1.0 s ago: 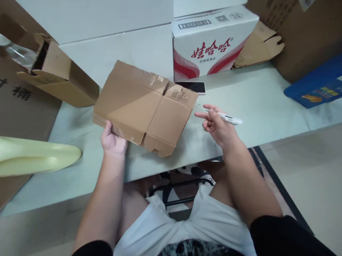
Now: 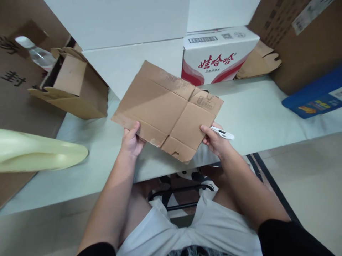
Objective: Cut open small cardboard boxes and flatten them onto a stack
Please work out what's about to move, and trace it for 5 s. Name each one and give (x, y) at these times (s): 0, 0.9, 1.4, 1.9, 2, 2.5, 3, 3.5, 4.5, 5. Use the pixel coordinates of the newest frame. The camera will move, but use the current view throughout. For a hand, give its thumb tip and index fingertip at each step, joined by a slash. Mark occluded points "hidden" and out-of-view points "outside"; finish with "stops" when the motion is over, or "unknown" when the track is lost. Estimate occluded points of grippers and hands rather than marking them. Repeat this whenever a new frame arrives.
brown cardboard box with torn patches: (167, 110) (301, 29) (263, 57) (263, 57) (263, 57) (263, 57) (263, 57) hidden hidden hidden
small brown taped cardboard box: (74, 87) (74, 87) (74, 87) (74, 87) (74, 87) (85, 88) (111, 112) (149, 113) stops
white utility knife: (222, 133) (301, 67) (210, 130) (181, 141) (181, 141) (186, 137) (188, 134) (223, 114) (227, 115) (226, 115)
left hand: (140, 122)/(136, 117) (162, 136)/(162, 135) (161, 137)/(162, 136) (151, 131)/(152, 131) (139, 123)/(141, 122) (81, 101)/(74, 96) (109, 111)/(111, 109) (204, 140)/(207, 140) (206, 135)/(203, 142) (208, 146)/(202, 151)
right hand: (200, 125)/(204, 127) (287, 64)/(306, 69) (199, 119)/(201, 123) (177, 134)/(176, 134) (178, 134)/(176, 133) (182, 127)/(180, 128) (183, 125)/(183, 125) (212, 100)/(216, 105) (216, 98)/(218, 105) (216, 98)/(217, 106)

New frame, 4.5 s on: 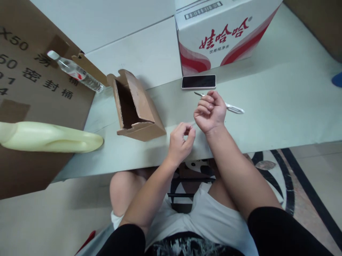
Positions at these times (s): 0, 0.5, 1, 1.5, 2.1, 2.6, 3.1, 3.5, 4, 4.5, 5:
small brown taped cardboard box: (137, 107) (137, 107) (137, 107) (137, 107) (137, 107) (137, 107) (137, 107) (134, 107) (123, 124) (132, 125) (133, 131)
white utility knife: (223, 105) (224, 104) (223, 104) (224, 104) (224, 104) (224, 104) (224, 104) (205, 114) (155, 147) (156, 143) (159, 138)
left hand: (194, 128)/(193, 136) (194, 141)/(191, 145) (189, 139)/(182, 140) (181, 136)/(185, 131) (196, 169)/(193, 142) (191, 162)/(190, 146) unknown
right hand: (210, 85)/(212, 94) (211, 85)/(212, 95) (212, 87)/(212, 95) (211, 85)/(211, 96) (211, 88)/(211, 96) (209, 85)/(210, 97) (210, 85)/(210, 98) (181, 98)/(191, 100) (141, 147)/(141, 146) (142, 146)/(144, 146) (156, 134)/(153, 134)

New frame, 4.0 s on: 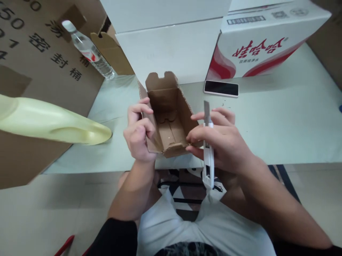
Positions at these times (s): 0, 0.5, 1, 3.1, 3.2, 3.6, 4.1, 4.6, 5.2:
small brown taped cardboard box: (168, 117) (171, 121) (170, 127) (200, 118) (200, 130) (203, 134) (213, 145) stops
white utility knife: (208, 148) (211, 143) (206, 138) (230, 132) (228, 127) (219, 126) (280, 123) (240, 133) (234, 136)
left hand: (141, 126)/(145, 144) (137, 103)/(126, 89) (134, 100)/(135, 104) unknown
right hand: (187, 146)/(192, 145) (188, 145)/(197, 145) (197, 134)/(202, 134) (218, 125)/(233, 120) (214, 124)/(229, 118) (208, 123)/(223, 118) (242, 105)/(234, 109) (213, 122)/(214, 117) (213, 126)/(213, 122)

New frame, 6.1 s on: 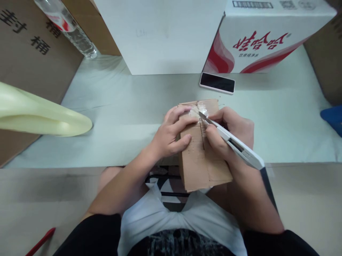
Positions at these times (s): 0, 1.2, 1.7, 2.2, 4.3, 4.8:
small brown taped cardboard box: (203, 146) (205, 146) (175, 100) (172, 128) (168, 111) (169, 105)
white utility knife: (233, 142) (288, 153) (247, 131) (230, 137) (295, 129) (281, 125)
left hand: (191, 137)/(199, 122) (188, 136)/(193, 120) (132, 96)/(140, 95) (135, 133)/(148, 115) unknown
right hand: (210, 127)/(211, 127) (246, 134)/(243, 135) (224, 112)/(222, 117) (205, 130)/(217, 119) (267, 108)/(268, 113) unknown

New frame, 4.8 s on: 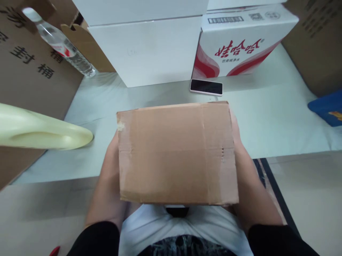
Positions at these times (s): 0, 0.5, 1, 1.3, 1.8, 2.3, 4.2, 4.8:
small brown taped cardboard box: (158, 112) (159, 108) (159, 107) (163, 91) (327, 91) (287, 55) stops
small brown taped cardboard box: (90, 47) (90, 47) (90, 47) (90, 47) (90, 47) (90, 47) (66, 87) (167, 116)
white utility knife: (257, 121) (249, 119) (234, 124) (229, 132) outside (313, 83) (198, 125) (231, 118)

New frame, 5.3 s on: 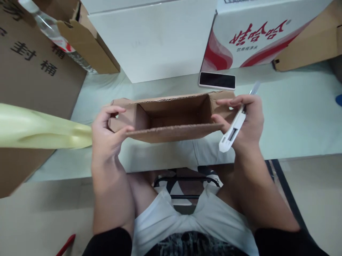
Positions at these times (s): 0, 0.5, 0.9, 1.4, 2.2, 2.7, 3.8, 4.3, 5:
small brown taped cardboard box: (172, 118) (180, 132) (181, 128) (183, 125) (181, 120) (162, 101) (180, 125) (185, 123) (189, 122)
white utility knife: (236, 124) (249, 136) (252, 136) (255, 137) (239, 128) (233, 127) (212, 138) (273, 174) (255, 181)
left hand: (138, 128)/(125, 115) (145, 133)/(148, 122) (148, 132)/(146, 104) (104, 134)/(155, 119) (151, 124)/(152, 118) (109, 109)/(128, 111) (176, 137)/(183, 125) (184, 142)/(187, 125) (184, 146)/(187, 131)
right hand: (211, 116)/(229, 107) (215, 141)/(241, 116) (221, 136)/(239, 116) (250, 151)/(231, 122) (218, 119)/(234, 113) (215, 118)/(222, 113) (193, 138)/(204, 129) (210, 146)/(208, 144) (205, 155)/(210, 157)

